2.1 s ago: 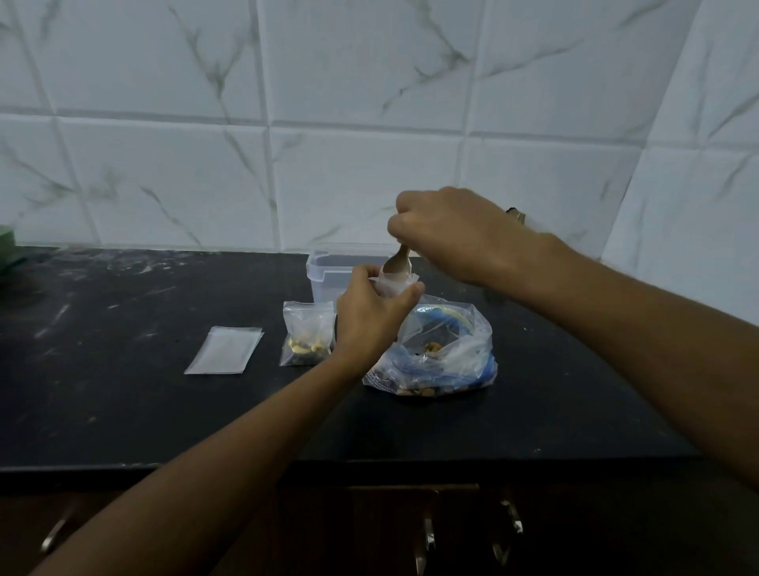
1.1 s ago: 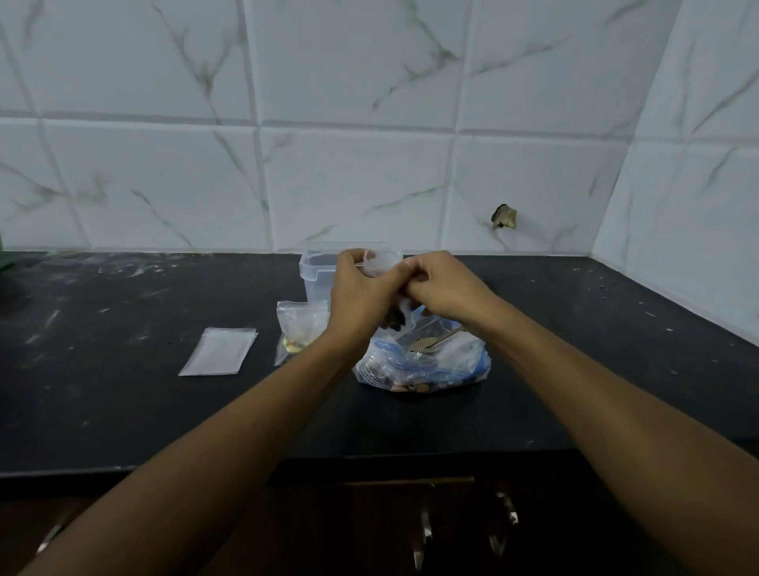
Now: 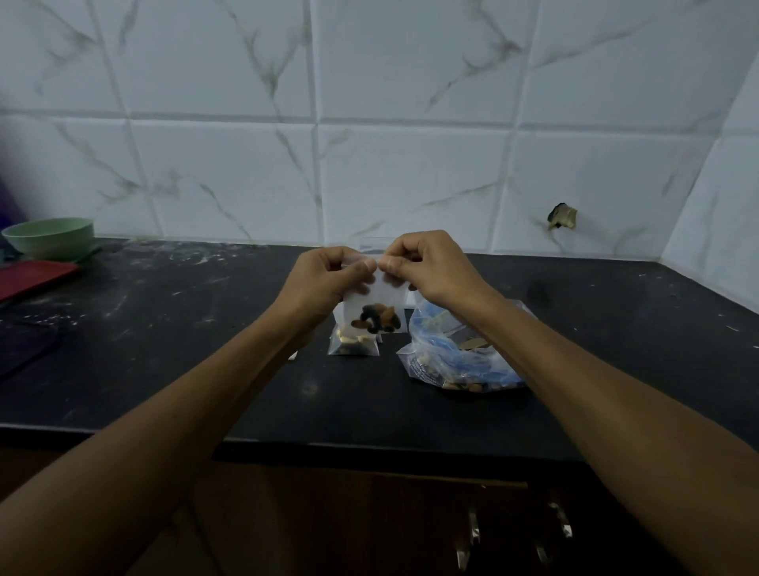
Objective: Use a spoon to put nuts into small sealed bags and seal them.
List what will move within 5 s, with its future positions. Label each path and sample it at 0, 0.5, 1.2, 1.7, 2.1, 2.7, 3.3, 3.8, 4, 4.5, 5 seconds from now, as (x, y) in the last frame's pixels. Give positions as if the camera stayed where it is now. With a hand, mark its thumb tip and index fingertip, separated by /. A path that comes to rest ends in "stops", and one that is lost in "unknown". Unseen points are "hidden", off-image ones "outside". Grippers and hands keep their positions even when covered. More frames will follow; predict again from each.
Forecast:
small clear zip bag: (376, 299) (351, 320) (346, 331) (338, 338) (341, 340) (342, 340) (373, 353) stops
small clear zip bag: (278, 335) (278, 335) (278, 335) (278, 335) (280, 336) (274, 330) (332, 287) (471, 289) (498, 294) (505, 311) (495, 286)
left hand: (371, 263)/(374, 272) (334, 284)/(339, 293) (333, 300)/(336, 309) (331, 310)/(331, 308) (284, 323)/(256, 337) (257, 324)/(256, 333) (322, 262)/(328, 270) (449, 244)/(444, 273) (459, 256)/(463, 280) (472, 282)/(450, 284) (495, 305)/(460, 245)
right hand: (379, 260)/(381, 267) (373, 294)/(376, 300) (371, 309)/(366, 316) (348, 331)/(349, 318) (338, 348)/(343, 340) (345, 335)/(354, 335) (360, 268)/(365, 255) (440, 262)/(464, 279) (454, 269)/(470, 285) (482, 284)/(478, 287) (479, 268)/(479, 264)

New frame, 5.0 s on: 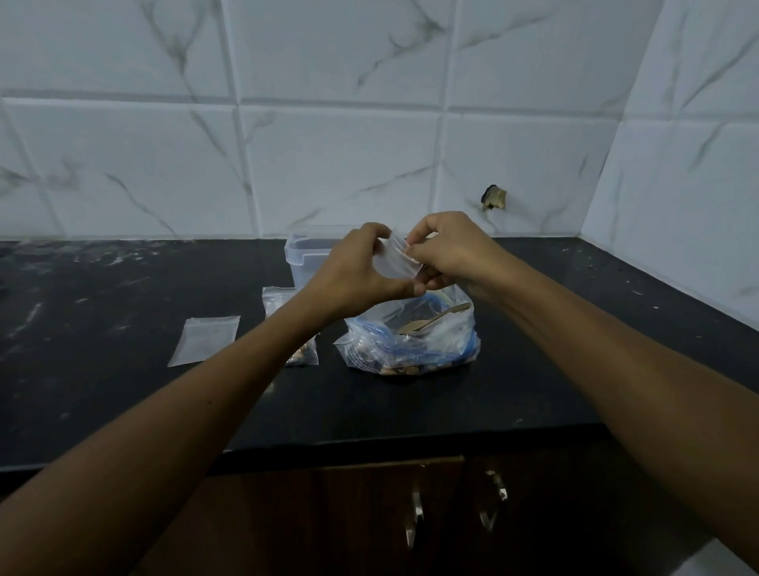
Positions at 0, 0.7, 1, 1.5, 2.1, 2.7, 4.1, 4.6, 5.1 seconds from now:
wooden spoon: (432, 319) (432, 319) (423, 324) (417, 325) (423, 327) (426, 321) (432, 271) (388, 261) (437, 306)
small clear zip bag: (394, 267) (363, 276) (356, 320) (364, 325) (364, 326) (371, 328) (390, 301) (381, 290) (361, 297)
left hand: (423, 287)/(389, 228) (392, 270)/(372, 249) (395, 315)/(385, 298) (402, 313)/(395, 300) (399, 312)/(394, 301) (401, 316)/(401, 303) (423, 298)/(389, 284) (415, 278)/(392, 279) (390, 271)/(376, 289)
right hand: (407, 251)/(407, 247) (418, 267)/(422, 280) (437, 312)/(437, 300) (423, 316)/(414, 318) (428, 313)/(420, 317) (449, 302)/(444, 293) (447, 262)/(445, 272) (410, 234)/(401, 238) (457, 279)/(454, 280)

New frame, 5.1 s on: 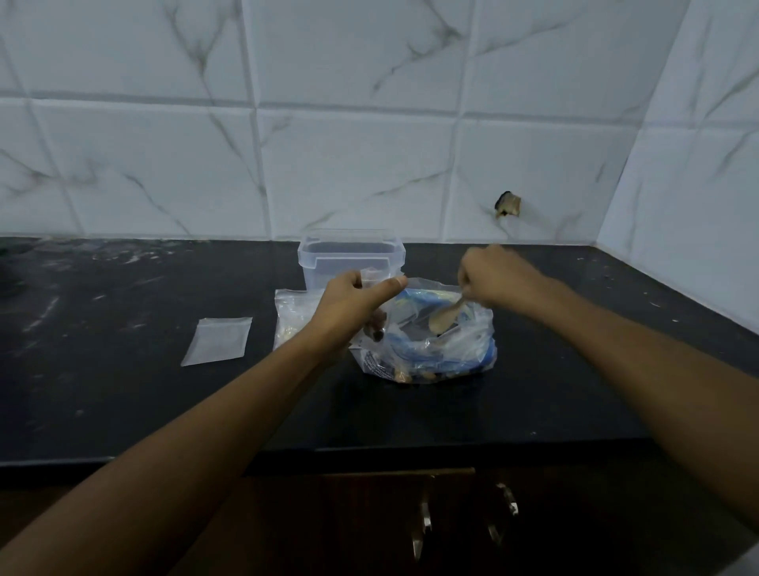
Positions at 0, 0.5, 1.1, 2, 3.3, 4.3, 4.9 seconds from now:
wooden spoon: (451, 314) (411, 329) (450, 277) (445, 315) (439, 264) (446, 317) (442, 331)
small clear zip bag: (376, 304) (379, 311) (380, 305) (372, 315) (383, 305) (379, 297) (387, 278)
left hand: (404, 277)/(389, 295) (406, 284)/(394, 305) (411, 283)/(385, 288) (404, 287)/(382, 297) (416, 298)/(387, 283) (404, 276)/(374, 260) (420, 270)/(385, 246)
right hand: (470, 287)/(467, 288) (408, 327)/(407, 332) (474, 275)/(471, 282) (465, 291)/(463, 293) (463, 260)/(461, 267) (470, 294)/(466, 290) (389, 264)/(400, 278)

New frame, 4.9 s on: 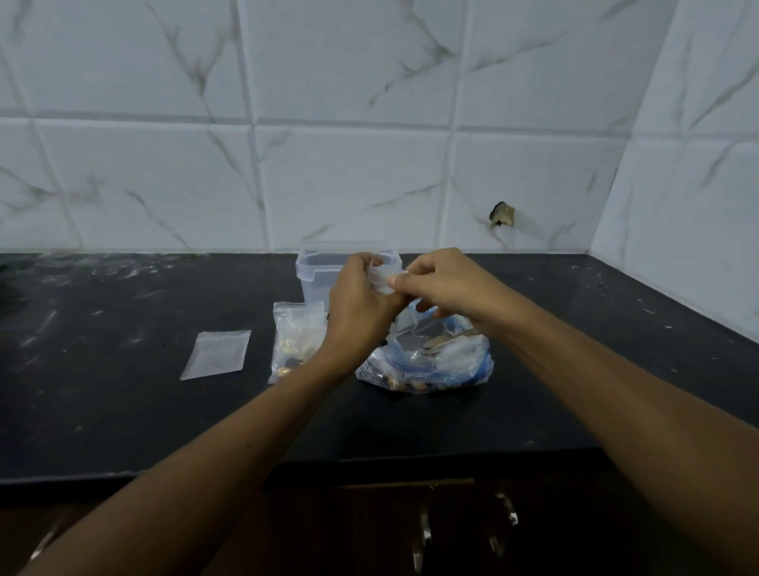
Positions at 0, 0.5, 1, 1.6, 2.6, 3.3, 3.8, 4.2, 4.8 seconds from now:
small clear zip bag: (383, 290) (373, 302) (345, 308) (307, 325) (295, 365) (283, 369) (288, 368) (286, 366) (296, 370)
small clear zip bag: (216, 354) (216, 354) (216, 354) (216, 354) (216, 354) (221, 352) (213, 350) (213, 344) (316, 304)
left hand: (415, 282)/(381, 258) (364, 267)/(369, 275) (336, 270)/(340, 278) (293, 292)/(292, 301) (275, 334)/(281, 324) (223, 346)/(185, 353) (210, 352)/(188, 355) (198, 328)/(197, 336) (317, 274)/(317, 284)
right hand: (385, 276)/(396, 290) (398, 268)/(396, 276) (347, 269)/(350, 276) (313, 293)/(317, 295) (311, 341)/(311, 316) (278, 367)/(294, 357) (291, 354)/(300, 347) (283, 375)/(293, 380) (344, 271)/(348, 282)

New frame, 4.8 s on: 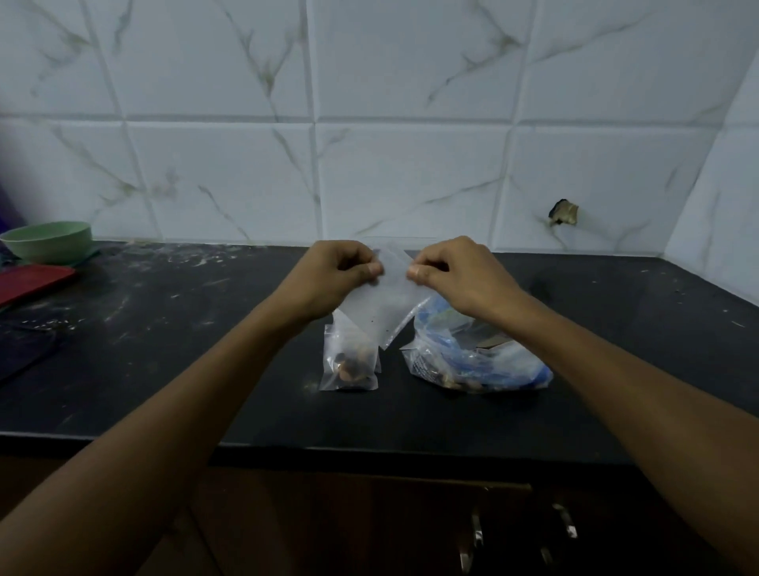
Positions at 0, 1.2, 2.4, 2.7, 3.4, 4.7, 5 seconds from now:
small clear zip bag: (382, 297) (469, 287) (458, 267) (460, 271) (429, 290) (442, 321) (447, 322)
left hand: (381, 268)/(381, 278) (479, 257)/(457, 250) (489, 277)/(455, 239) (489, 280)/(454, 246) (458, 287)/(432, 264) (472, 320)/(456, 301) (473, 322)/(458, 300)
right hand: (408, 266)/(410, 277) (489, 259)/(486, 260) (448, 245)/(444, 273) (454, 205)/(445, 278) (498, 318)/(518, 320) (495, 334)/(485, 338) (496, 317)/(484, 318)

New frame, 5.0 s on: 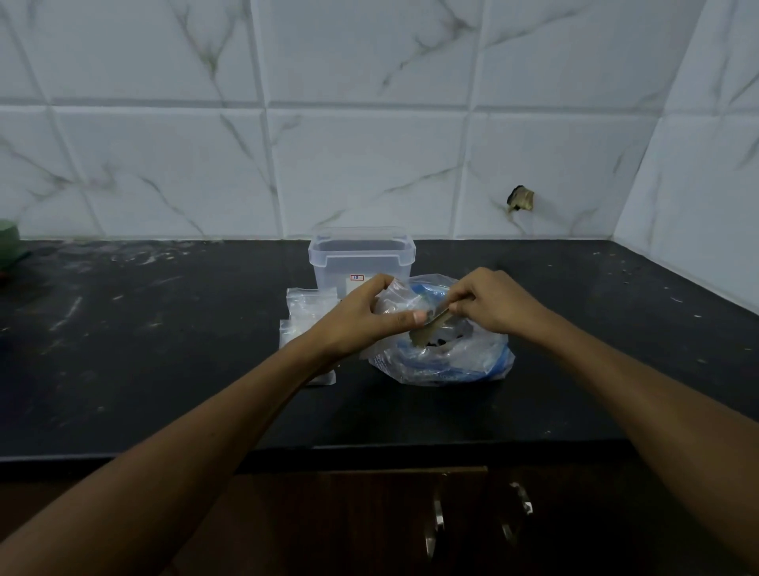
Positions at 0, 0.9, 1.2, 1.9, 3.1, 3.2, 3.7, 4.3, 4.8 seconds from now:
wooden spoon: (434, 325) (442, 331) (460, 315) (444, 278) (455, 322) (456, 329) (452, 321) (448, 312) (434, 329)
left hand: (425, 311)/(412, 289) (426, 312)/(412, 296) (428, 310)/(408, 294) (440, 307)/(406, 281) (440, 307)/(410, 290) (441, 307)/(409, 290) (435, 305)/(408, 286) (424, 302)/(402, 283) (422, 302)/(400, 283)
right hand: (451, 304)/(440, 306) (459, 322)/(450, 331) (489, 304)/(479, 311) (464, 261)/(457, 272) (470, 297)/(451, 304) (468, 310)/(451, 318) (476, 310)/(450, 294) (473, 296)/(463, 296) (449, 321)/(439, 325)

